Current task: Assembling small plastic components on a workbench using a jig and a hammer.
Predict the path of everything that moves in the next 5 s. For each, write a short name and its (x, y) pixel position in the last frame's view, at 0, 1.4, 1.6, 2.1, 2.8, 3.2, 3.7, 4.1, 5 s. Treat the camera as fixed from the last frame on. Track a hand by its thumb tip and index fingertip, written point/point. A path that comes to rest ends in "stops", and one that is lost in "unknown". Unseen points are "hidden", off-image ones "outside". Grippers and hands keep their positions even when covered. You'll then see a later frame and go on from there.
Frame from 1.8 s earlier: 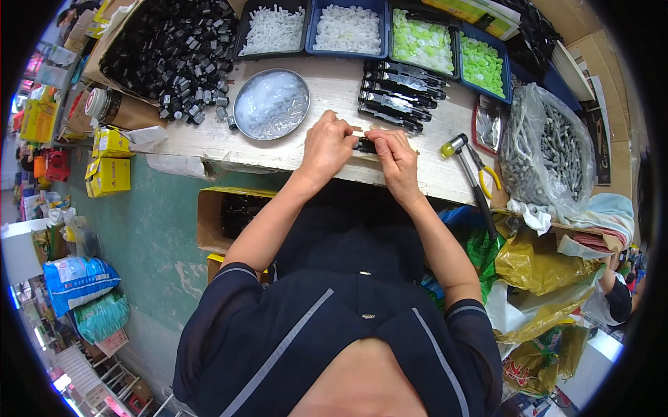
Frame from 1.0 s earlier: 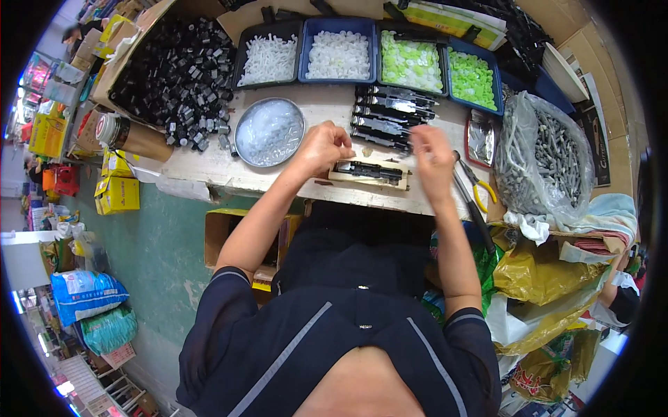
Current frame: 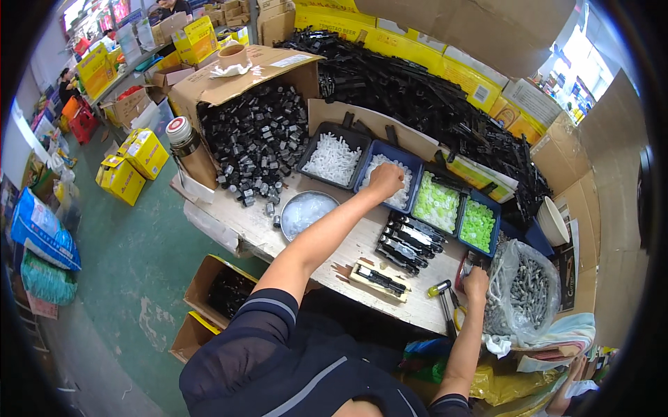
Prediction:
small white plastic gear: hidden (397, 284) (396, 284) (397, 277) (375, 270) (370, 268) hidden hidden hidden
left hand: (403, 186)/(400, 181) (396, 288)/(405, 265) (395, 288)/(404, 264) (391, 282)/(397, 268) (373, 272)/(377, 263) (367, 272)/(373, 264) (401, 246)/(400, 241) (426, 208)/(424, 209) (396, 272)/(403, 270)
right hand: (470, 278)/(471, 275) (411, 279)/(409, 275) (408, 279)/(408, 276) (409, 278)/(408, 274) (385, 278)/(388, 276) (376, 275)/(377, 272) (428, 278)/(430, 277) (437, 282)/(438, 283) (413, 268)/(411, 272)

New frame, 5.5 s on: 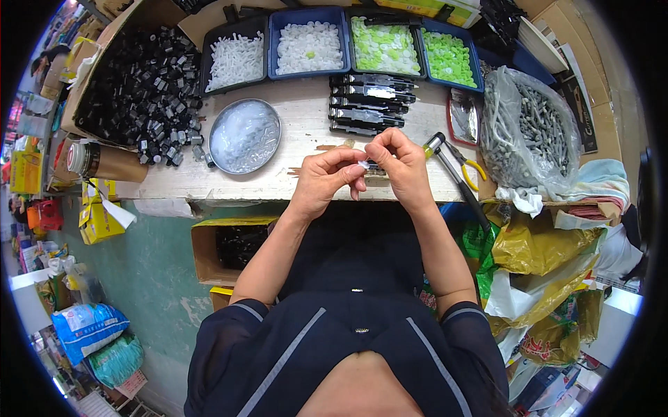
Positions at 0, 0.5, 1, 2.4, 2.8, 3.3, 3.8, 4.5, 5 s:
small white plastic gear: (363, 164) (355, 153) (344, 162) hidden hidden hidden hidden hidden hidden
small green plastic gear: hidden hidden hidden hidden (440, 80) (363, 161) (354, 166) (340, 160) (345, 157)
left hand: (360, 166)/(368, 158) (349, 156)/(354, 148) (342, 174)/(342, 156) (451, 61)/(446, 55) (438, 83)/(436, 81) (360, 165)/(364, 156) (350, 170)/(355, 163) (335, 162)/(336, 160) (342, 161)/(341, 156)
right hand: (368, 147)/(372, 153) (364, 158)/(365, 152) (355, 168)/(355, 164) (462, 126)/(462, 120) (471, 124)/(467, 113) (426, 127)/(423, 120) (365, 154)/(362, 152) (352, 165)/(345, 156) (355, 167)/(355, 161)

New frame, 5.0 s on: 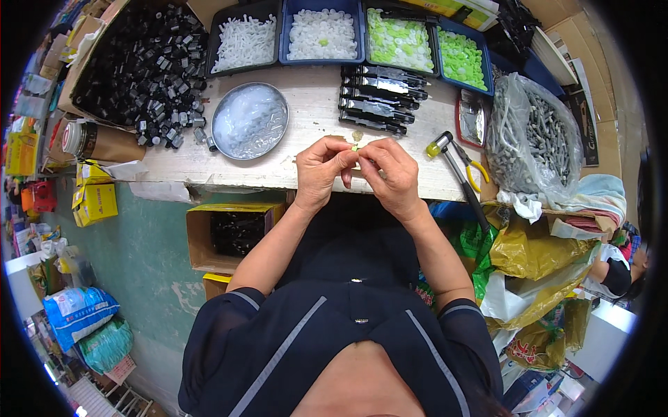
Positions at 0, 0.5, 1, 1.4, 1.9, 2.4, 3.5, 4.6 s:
small white plastic peg: hidden hidden hidden hidden hidden (265, 18) (257, 123) (301, 136)
grey plastic rod: hidden hidden hidden hidden hidden hidden (513, 119) (328, 137)
left hand: (351, 153)/(350, 148) (355, 162)/(353, 154) (353, 161)/(352, 158) (357, 158)/(356, 147) (308, 69)/(303, 61) (264, 19)/(262, 15) (258, 128)/(258, 123) (302, 139)/(301, 132)
right hand: (364, 159)/(365, 153) (369, 158)/(371, 153) (369, 157)/(367, 156) (484, 114)/(484, 108) (526, 136)/(529, 122) (526, 131)/(527, 123) (514, 118)/(514, 106) (340, 146)/(336, 133)

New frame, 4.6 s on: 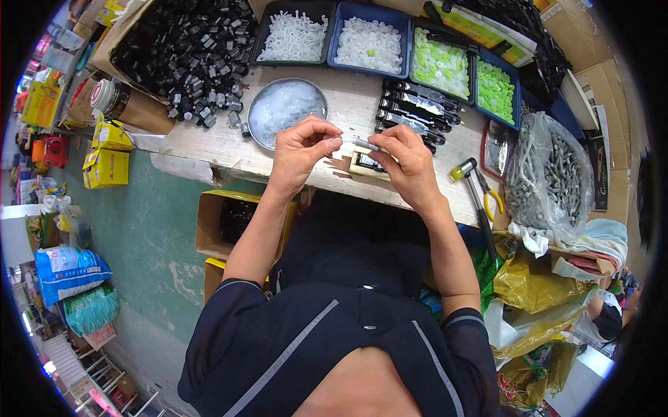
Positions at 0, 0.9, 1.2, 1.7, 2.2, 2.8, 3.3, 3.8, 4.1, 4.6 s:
small white plastic peg: (340, 139) (391, 165) (392, 165) (391, 166) (392, 165) (393, 167) (393, 166) (394, 165) (394, 166) hidden
grey plastic rod: (365, 144) (412, 171) stops
left hand: (341, 142)/(341, 134) (386, 174)/(389, 157) (386, 174)/(389, 157) (386, 173)/(389, 163) (387, 171)/(389, 162) (385, 171)/(388, 164) (387, 171)/(388, 163) (387, 171)/(388, 161) (386, 173)/(390, 168) (387, 170)/(389, 167)
right hand: (375, 155)/(374, 142) (424, 178)/(424, 168) (417, 178)/(417, 167) (416, 180)/(415, 168) (424, 181)/(417, 169) (426, 181)/(418, 171) stops

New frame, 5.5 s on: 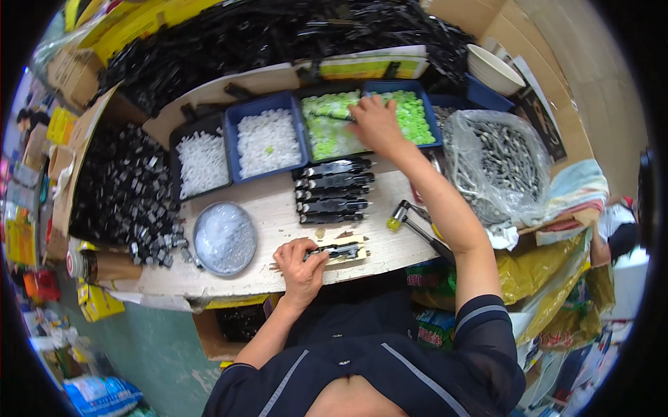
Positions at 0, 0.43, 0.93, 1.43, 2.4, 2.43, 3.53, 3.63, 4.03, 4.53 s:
hammer with yellow tip and black handle: (426, 237) (426, 237) (426, 237) (426, 237) (426, 237) (426, 237) (426, 237) (426, 237) (430, 241) (398, 271)
long black plastic cover: hidden hidden (449, 71) (401, 109) (324, 257) (324, 255) (313, 250) (319, 250) (334, 245) (334, 245)
long black plastic housing half: (336, 116) (340, 132) stops
left hand: (326, 259)/(326, 256) (324, 262)/(324, 259) (323, 259)/(322, 257) (324, 257)/(322, 254) (317, 270)/(308, 251) (312, 271)/(302, 251) (305, 261)/(303, 243) (304, 262)/(307, 243) (301, 261)/(330, 248) (302, 258)/(330, 248)
right hand: (358, 120)/(356, 110) (455, 79)/(452, 64) (462, 51)/(459, 60) (412, 99)/(408, 99) (334, 267)/(331, 250) (337, 263)/(335, 247) (327, 255)/(321, 238) (347, 242)/(344, 223) (412, 226)/(413, 217) (371, 252)/(374, 244)

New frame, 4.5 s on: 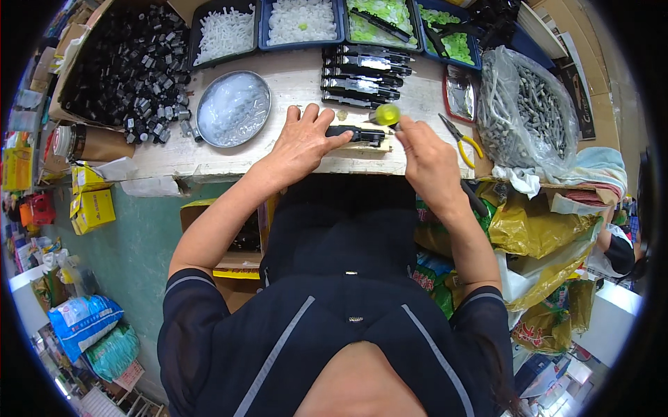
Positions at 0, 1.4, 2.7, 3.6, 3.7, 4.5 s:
hammer with yellow tip and black handle: (431, 158) (381, 142) (445, 153) stops
long black plastic cover: (355, 132) (354, 98) stops
long black plastic housing half: (381, 24) (381, 24) (390, 18) (341, 127) (340, 131) (333, 134)
small black and grey cap: (197, 136) (197, 136) (197, 136) (187, 145) (187, 144) (321, 132)
left hand: (316, 140)/(349, 134) (318, 149)/(304, 106) (246, 98)/(244, 91) (188, 148)/(188, 140) (188, 148)/(186, 140) (319, 126)/(318, 121)
right hand: (398, 139)/(402, 133) (339, 121)/(347, 117) (410, 31)/(413, 27) (339, 141)/(330, 123) (337, 145)/(329, 125) (344, 130)/(339, 123)

